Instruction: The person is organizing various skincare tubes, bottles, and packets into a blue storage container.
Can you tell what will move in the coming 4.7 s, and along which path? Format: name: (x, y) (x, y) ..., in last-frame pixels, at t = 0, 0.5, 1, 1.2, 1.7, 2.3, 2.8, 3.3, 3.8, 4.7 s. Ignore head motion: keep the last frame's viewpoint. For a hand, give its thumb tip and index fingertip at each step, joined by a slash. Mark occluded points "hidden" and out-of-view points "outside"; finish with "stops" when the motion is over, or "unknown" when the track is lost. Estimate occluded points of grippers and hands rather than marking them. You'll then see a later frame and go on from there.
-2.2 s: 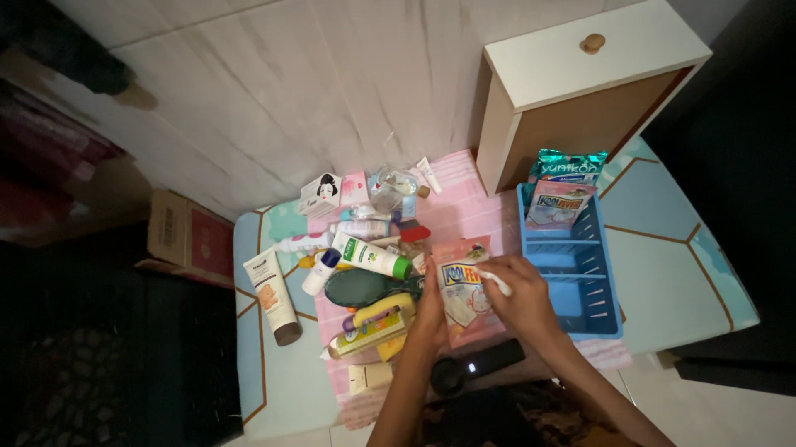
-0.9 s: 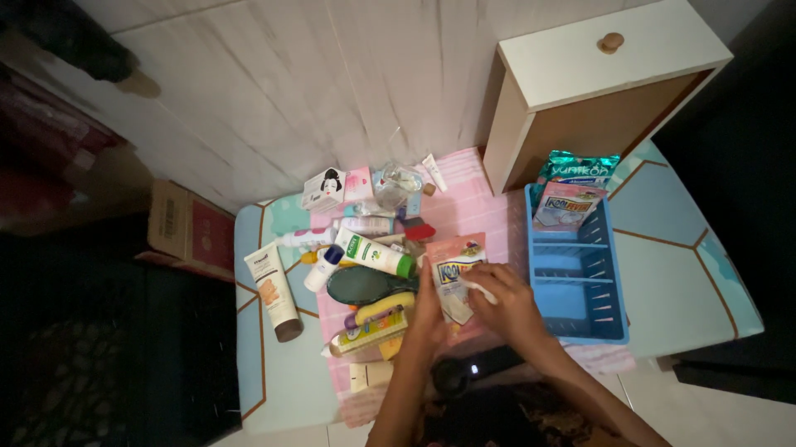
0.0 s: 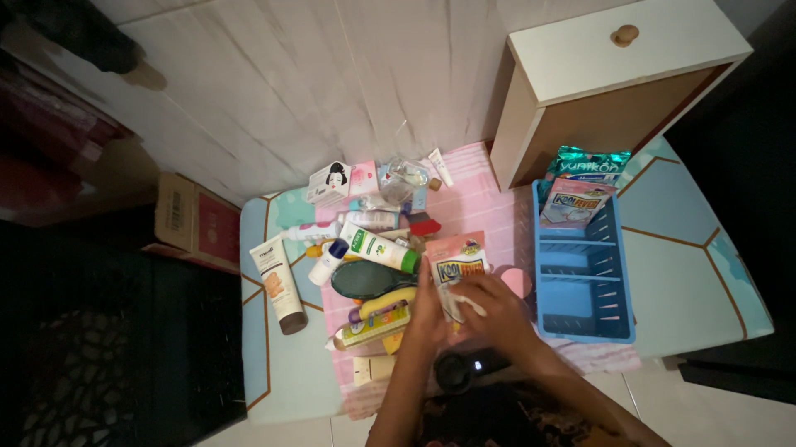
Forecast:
pink KoolFever packet: (461, 284) (467, 279) (459, 279) (463, 279) (448, 275) (462, 285) stops
white wipe: (465, 303) (465, 298) (458, 314) (463, 301) (457, 318) (477, 288) (469, 296) (481, 289) (484, 284) (490, 283)
left hand: (422, 258)/(473, 259) (427, 261)/(475, 265) (412, 258)/(467, 254) (421, 262)/(465, 260) (400, 257)/(456, 246) (426, 262)/(470, 263) (432, 260)/(468, 262) (431, 259)/(468, 260) stops
right hand: (462, 304)/(454, 290) (463, 298)/(456, 283) (456, 316)/(446, 303) (457, 302)/(452, 289) (452, 322)/(445, 307) (474, 286)/(467, 275) (468, 297)/(462, 284) (475, 291)/(469, 278) (477, 284)/(472, 271) (482, 284)/(477, 268)

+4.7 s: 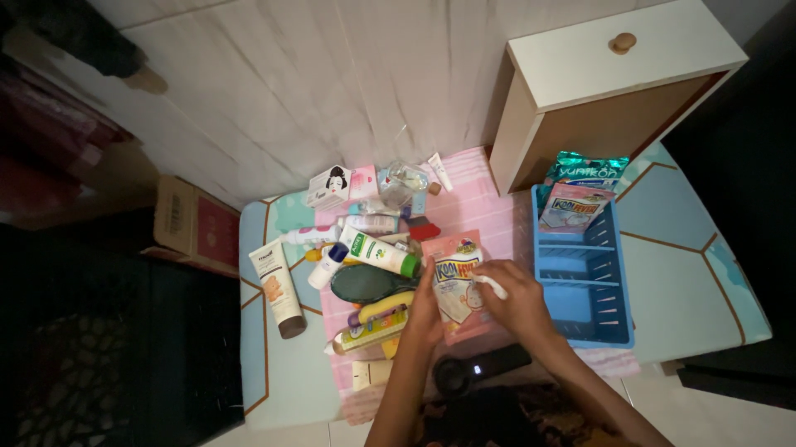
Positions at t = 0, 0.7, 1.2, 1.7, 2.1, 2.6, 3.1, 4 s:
pink KoolFever packet: (458, 286) (451, 281) (451, 279) (454, 280) (461, 281) (458, 276) (443, 268) (443, 274)
white wipe: (490, 284) (478, 294) (473, 300) (467, 311) (469, 301) (463, 307) (461, 319) (472, 316)
left hand: (429, 259)/(462, 259) (420, 255)/(454, 252) (420, 255)/(458, 253) (423, 256)/(463, 258) (431, 257)/(472, 263) (427, 254)/(466, 256) (406, 248)/(451, 241) (404, 252)/(449, 243)
right hand: (482, 285)/(477, 270) (476, 296)/(470, 283) (469, 301)/(464, 289) (463, 315)/(457, 301) (465, 302)/(460, 289) (459, 311)/(453, 299) (456, 324)/(447, 309) (464, 318)/(459, 306)

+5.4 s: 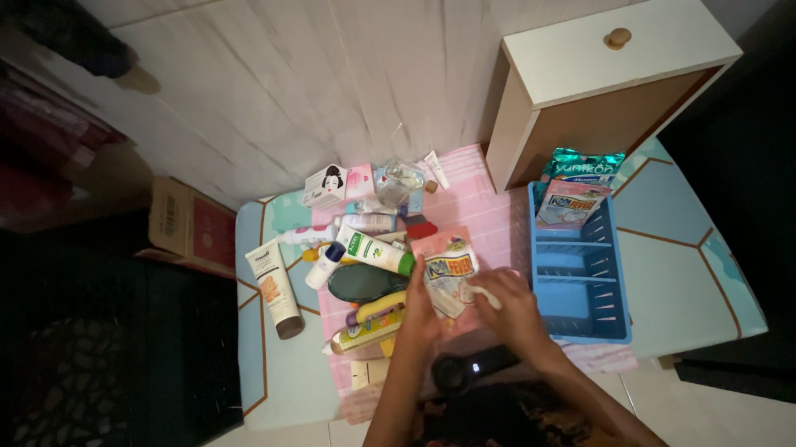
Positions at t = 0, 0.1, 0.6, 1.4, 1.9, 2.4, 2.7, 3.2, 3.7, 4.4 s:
pink KoolFever packet: (450, 282) (454, 283) (438, 274) (442, 272) (457, 272) (453, 274) (466, 280) (485, 297) stops
white wipe: (481, 293) (485, 289) (486, 306) (466, 319) (509, 293) (535, 277) (514, 282) (482, 287) stops
left hand: (418, 257)/(455, 256) (425, 258)/(459, 257) (399, 252)/(441, 240) (420, 265)/(442, 255) (426, 260)/(421, 245) (430, 261)/(440, 252) (427, 260)/(462, 253) (448, 269)/(484, 256) stops
right hand: (477, 296)/(471, 283) (480, 290)/(475, 275) (479, 308)/(472, 294) (449, 325)/(448, 300) (496, 294)/(489, 277) (521, 273)/(516, 263) (501, 281)/(499, 262) (476, 286)/(470, 270) (475, 286)/(468, 272) (480, 291)/(473, 275)

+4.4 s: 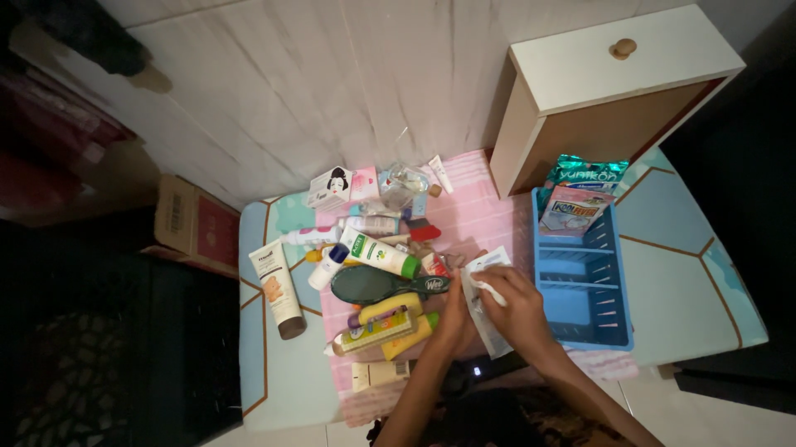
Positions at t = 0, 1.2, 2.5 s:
white wipe: (488, 289) (509, 273) (503, 278)
left hand: (456, 270)/(485, 257) (461, 271)/(493, 271) (454, 269)/(494, 272)
right hand: (483, 291)/(477, 275) (500, 272)/(497, 259) (495, 278)/(490, 264)

